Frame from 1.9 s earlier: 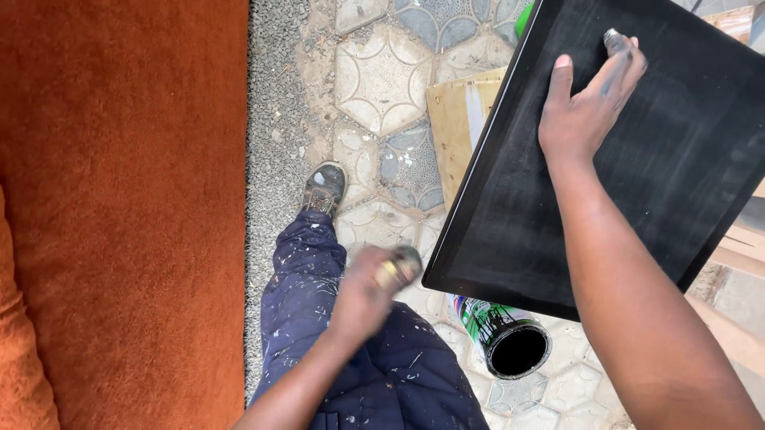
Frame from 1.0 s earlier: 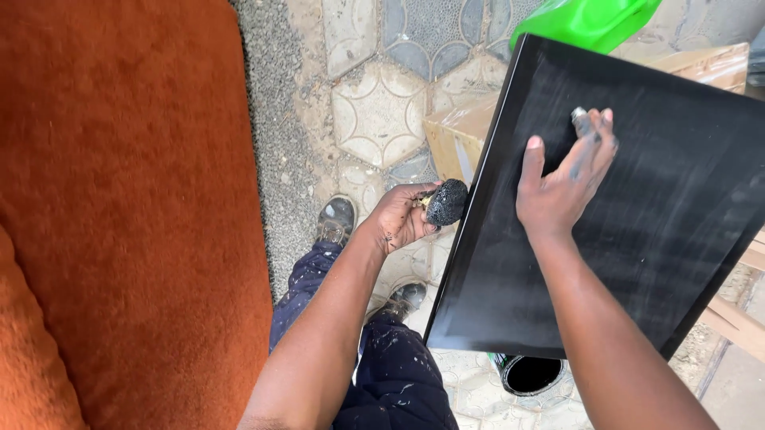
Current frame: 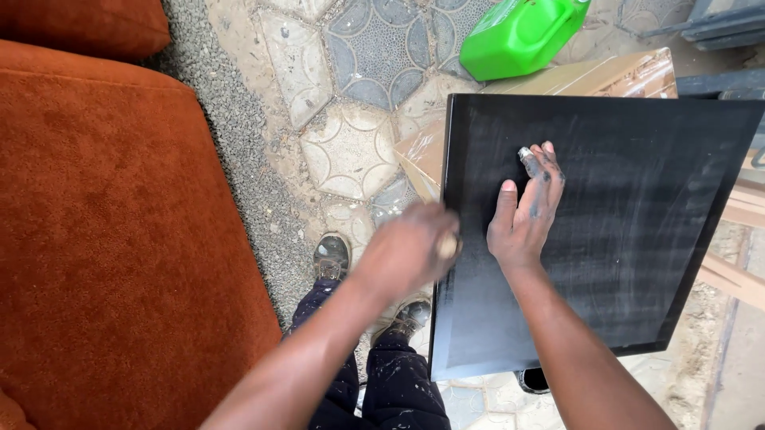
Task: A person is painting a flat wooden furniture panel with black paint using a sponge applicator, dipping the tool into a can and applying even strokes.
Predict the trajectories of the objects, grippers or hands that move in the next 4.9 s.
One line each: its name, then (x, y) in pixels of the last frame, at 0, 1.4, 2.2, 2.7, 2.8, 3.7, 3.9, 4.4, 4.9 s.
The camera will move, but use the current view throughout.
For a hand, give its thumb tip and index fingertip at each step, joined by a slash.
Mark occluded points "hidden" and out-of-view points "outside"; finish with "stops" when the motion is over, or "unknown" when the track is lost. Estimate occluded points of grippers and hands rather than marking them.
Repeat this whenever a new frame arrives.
yellow sponge applicator soaked in black paint: (448, 246) (575, 423) (515, 338) (516, 361) (518, 365) (522, 380) (535, 382) (523, 345) (519, 359)
left hand: (448, 254)/(454, 232) outside (519, 399)/(517, 379) (541, 376)/(519, 363) (535, 370)/(515, 362) (517, 352)/(504, 357) (518, 354)/(507, 356) (526, 365)/(515, 358) (528, 364)/(516, 358)
right hand: (508, 182)/(521, 157) outside/(585, 424) (514, 341)/(511, 342) (528, 350)/(518, 351) (527, 361)/(523, 355) (526, 369)/(524, 371) (540, 374)/(538, 379) (526, 345)/(527, 343) (528, 346)/(521, 345)

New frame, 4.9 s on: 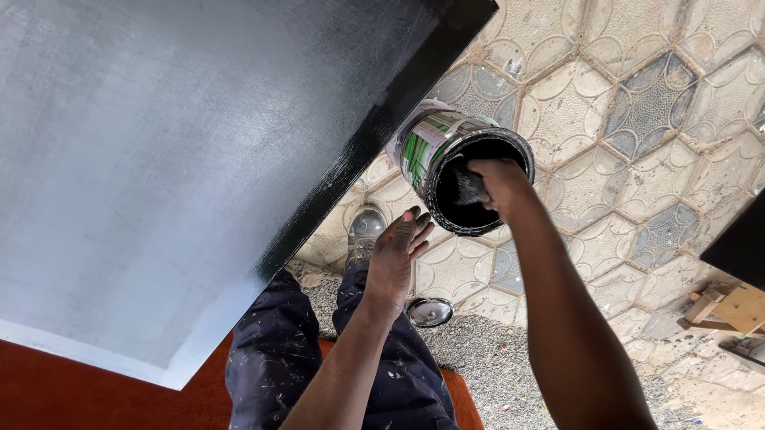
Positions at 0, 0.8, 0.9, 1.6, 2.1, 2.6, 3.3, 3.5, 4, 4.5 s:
yellow sponge applicator soaked in black paint: (471, 188) (461, 208) (464, 212) (472, 219) (308, 250) (296, 208) (410, 93) (167, 378) (465, 7) (335, 166)
left hand: (409, 213)/(420, 207) (396, 204)/(415, 204) (396, 204)/(414, 203) (402, 255)/(412, 278) outside/(22, 244) outside outside outside outside outside
right hand: (465, 165)/(466, 167) (454, 190)/(452, 192) (448, 194)/(452, 198) (481, 207)/(461, 200) (303, 253)/(320, 217) (284, 207)/(307, 199) (398, 113)/(414, 99) (172, 390)/(161, 398) (457, 38)/(447, 10) (333, 168)/(334, 161)

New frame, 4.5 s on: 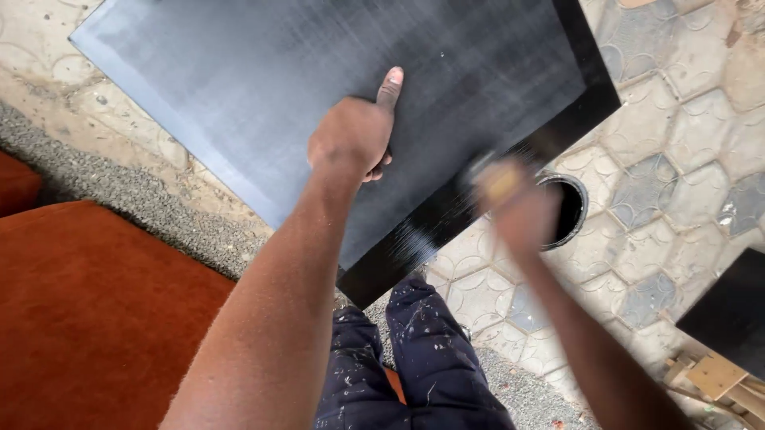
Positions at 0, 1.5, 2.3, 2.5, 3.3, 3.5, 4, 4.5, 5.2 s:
yellow sponge applicator soaked in black paint: (491, 178) (611, 33) (606, 12) (366, 216) (481, 297) (473, 303) (495, 306) (545, 264) (530, 200)
left hand: (395, 70)/(385, 148) (388, 73)/(380, 149) (382, 69)/(378, 156) (384, 65)/(383, 144) (303, 328)/(346, 296) (301, 331)/(349, 305) (308, 337)/(351, 311) (358, 321)/(395, 296) (481, 288)/(500, 296)
right hand: (491, 179)/(490, 175) (604, 49)/(604, 38) (609, 15)/outside (355, 237)/(359, 233) (481, 296)/(476, 288) (475, 302)/(471, 297) (497, 305)/(494, 298) (553, 268)/(553, 259) (525, 206)/(528, 199)

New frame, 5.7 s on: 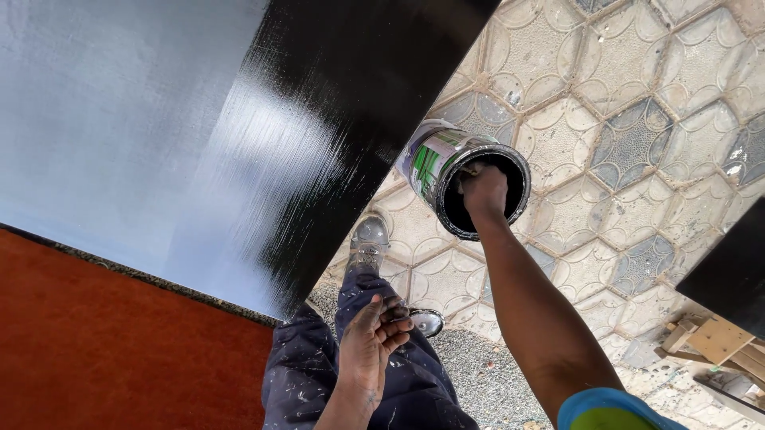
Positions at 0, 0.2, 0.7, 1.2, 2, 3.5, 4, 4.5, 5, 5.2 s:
yellow sponge applicator soaked in black paint: (470, 173) (474, 194) (462, 209) (464, 213) (380, 148) (108, 263) (229, 10) outside outside outside
left hand: (373, 296)/(400, 300) (377, 295)/(404, 297) (404, 204)/(423, 212) (396, 205)/(421, 211) (264, 305)/(271, 318) outside outside outside outside outside
right hand: (466, 189)/(464, 174) (474, 175)/(476, 182) (465, 195)/(457, 195) (454, 201)/(462, 208) (398, 150)/(391, 136) (116, 271)/(109, 266) (219, 41)/outside outside outside outside

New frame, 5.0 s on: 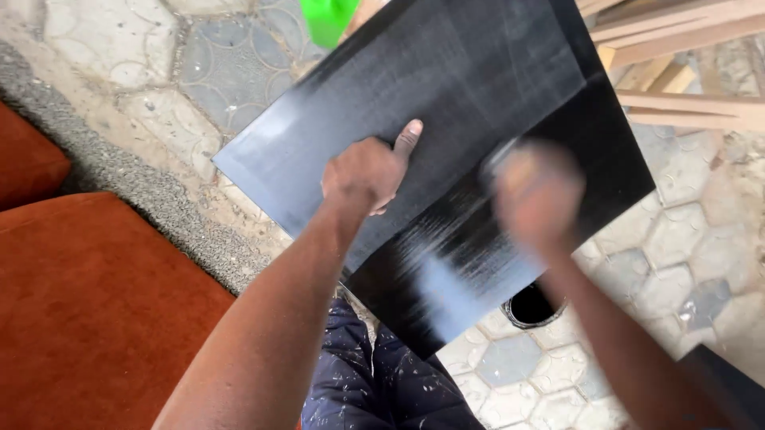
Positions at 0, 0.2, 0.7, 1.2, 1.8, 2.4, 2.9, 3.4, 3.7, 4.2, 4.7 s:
yellow sponge applicator soaked in black paint: (508, 167) (602, 88) (577, 78) (414, 214) (330, 299) (543, 311) (519, 282) (523, 304) (519, 303) (509, 311) (514, 309)
left hand: (412, 118)/(390, 174) (414, 121)/(390, 175) (417, 119)/(394, 193) (413, 117)/(393, 186) (415, 116)/(399, 183) (506, 334)/(509, 350) (539, 338)/(514, 327) (530, 312)/(504, 312) (534, 304)/(508, 305) (491, 290)/(488, 302) (468, 295)/(480, 306)
right hand: (510, 174)/(514, 174) (601, 76)/(638, 60) (575, 75)/(590, 55) (408, 232)/(410, 223) (309, 329)/(307, 337) (542, 314)/(546, 306) (514, 284)/(513, 279) (529, 297)/(526, 298) (526, 303)/(520, 299) (510, 306)/(509, 302) (521, 311)/(519, 305)

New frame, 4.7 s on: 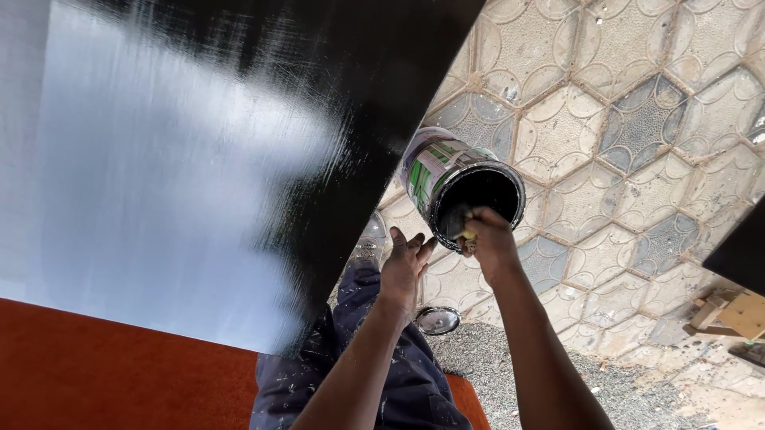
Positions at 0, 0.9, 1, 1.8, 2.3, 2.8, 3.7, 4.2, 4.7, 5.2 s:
yellow sponge applicator soaked in black paint: (457, 226) (466, 184) (464, 185) (468, 219) (466, 222) (462, 223) (77, 111) (81, 65) (121, 10) (14, 300)
left hand: (382, 232)/(420, 235) (392, 227)/(415, 234) (393, 228)/(416, 234) (403, 224)/(423, 228) (398, 224)/(421, 227) (400, 219)/(421, 226) outside outside outside outside
right hand: (464, 225)/(462, 218) (461, 187)/(463, 189) (461, 190)/(463, 188) (471, 214)/(468, 204) (466, 210)/(468, 216) (457, 206)/(463, 212) (84, 96)/(90, 101) (78, 74)/(82, 40) (112, 8)/outside (14, 318)/(24, 308)

